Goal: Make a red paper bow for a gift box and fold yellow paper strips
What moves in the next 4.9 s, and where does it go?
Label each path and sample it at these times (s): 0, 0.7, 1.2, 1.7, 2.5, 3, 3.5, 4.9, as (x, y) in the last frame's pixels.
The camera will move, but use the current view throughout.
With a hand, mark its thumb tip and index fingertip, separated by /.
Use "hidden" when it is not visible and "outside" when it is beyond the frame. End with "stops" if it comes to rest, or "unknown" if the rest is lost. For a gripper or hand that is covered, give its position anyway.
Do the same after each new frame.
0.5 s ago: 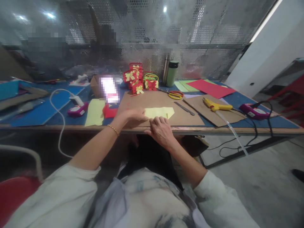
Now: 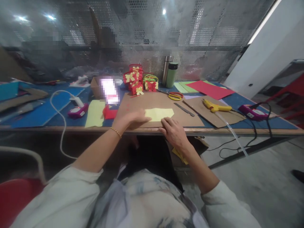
right hand: (160, 127)/(160, 123) (164, 121)/(166, 122) (159, 118)/(166, 115) (161, 120)/(167, 116) (167, 119)/(168, 118) (160, 120)/(167, 114) (166, 119)/(169, 118) (158, 134)/(160, 119)

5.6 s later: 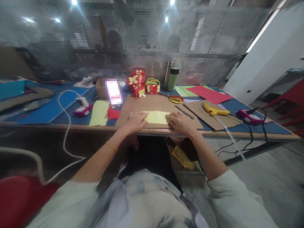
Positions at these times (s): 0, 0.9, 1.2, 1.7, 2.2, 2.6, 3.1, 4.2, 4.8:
creased yellow paper sheet: (157, 117) (158, 118) (158, 120) (157, 121) (160, 122) (154, 118) (148, 116) (150, 122) (151, 130)
left hand: (146, 121)/(149, 115) (144, 121)/(147, 120) (146, 124)/(148, 124) (148, 127)/(149, 130) (145, 125)/(147, 126) (151, 120)/(145, 121) unknown
right hand: (169, 120)/(166, 122) (173, 124)/(171, 125) (173, 123)/(175, 127) (166, 122)/(163, 115) (168, 123)/(173, 123) (160, 120)/(170, 122) (160, 119)/(169, 126) (169, 117)/(173, 122) (165, 122)/(163, 124)

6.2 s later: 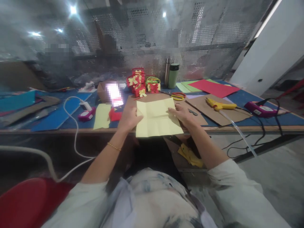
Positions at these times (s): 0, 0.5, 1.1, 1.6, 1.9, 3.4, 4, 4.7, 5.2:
creased yellow paper sheet: (157, 117) (158, 120) (159, 120) (161, 119) (162, 119) (163, 121) (162, 120) (162, 123) (163, 122)
yellow hot glue gun: (219, 105) (219, 105) (219, 105) (219, 105) (219, 105) (215, 103) (197, 103) (166, 102) (164, 104)
right hand: (168, 109)/(169, 109) (153, 125)/(149, 125) (155, 125)/(150, 125) (164, 123)/(159, 127) (160, 128)/(154, 129) (217, 106)/(218, 106) unknown

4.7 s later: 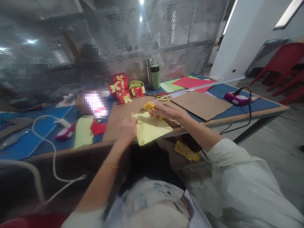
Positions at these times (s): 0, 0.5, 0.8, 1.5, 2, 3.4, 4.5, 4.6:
yellow hot glue gun: (150, 107) (148, 108) (148, 108) (147, 107) (151, 105) (151, 107) (188, 105) (187, 105)
left hand: (132, 125)/(136, 123) (133, 125)/(136, 122) (133, 125)/(137, 123) (133, 125)/(137, 123) (133, 125)/(136, 124) (133, 126)/(137, 125) (144, 125)/(139, 122) (144, 125)/(140, 122)
right hand: (147, 112)/(153, 117) (146, 113)/(152, 117) (147, 114)/(154, 117) (146, 112)/(152, 115) (150, 109)/(156, 114) (152, 110)/(156, 114) (190, 107)/(189, 102) (190, 104)/(188, 99)

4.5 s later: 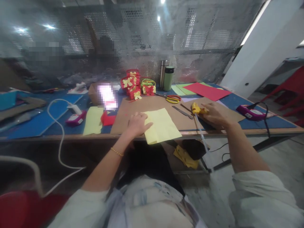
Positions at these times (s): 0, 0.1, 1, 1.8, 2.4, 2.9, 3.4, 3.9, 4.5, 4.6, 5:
creased yellow paper sheet: (161, 125) (160, 126) (161, 126) (159, 127) (157, 128) (156, 129) stops
left hand: (151, 123)/(147, 120) (151, 123)/(147, 119) (153, 124)/(151, 120) (152, 124)/(152, 120) (150, 123)/(150, 121) (150, 122)/(150, 122) (147, 118)/(149, 115) (148, 116)/(152, 115) (146, 115)/(150, 117) stops

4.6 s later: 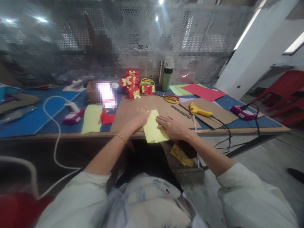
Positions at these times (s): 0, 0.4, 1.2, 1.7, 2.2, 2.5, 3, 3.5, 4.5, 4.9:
left hand: (146, 114)/(149, 116) (147, 116)/(149, 117) (148, 119)/(150, 119) (144, 115)/(148, 117) (144, 112)/(148, 114) (142, 114)/(147, 116) (140, 116)/(146, 119) (145, 115)/(148, 115) (151, 150)/(155, 129) (143, 134)/(152, 128)
right hand: (158, 127)/(154, 121) (159, 128)/(153, 122) (159, 128)/(153, 123) (160, 128)/(153, 123) (159, 128)/(153, 123) (159, 128)/(154, 123) (159, 128)/(153, 123) (160, 128)/(153, 123) (159, 130)/(153, 124) (161, 136)/(155, 127)

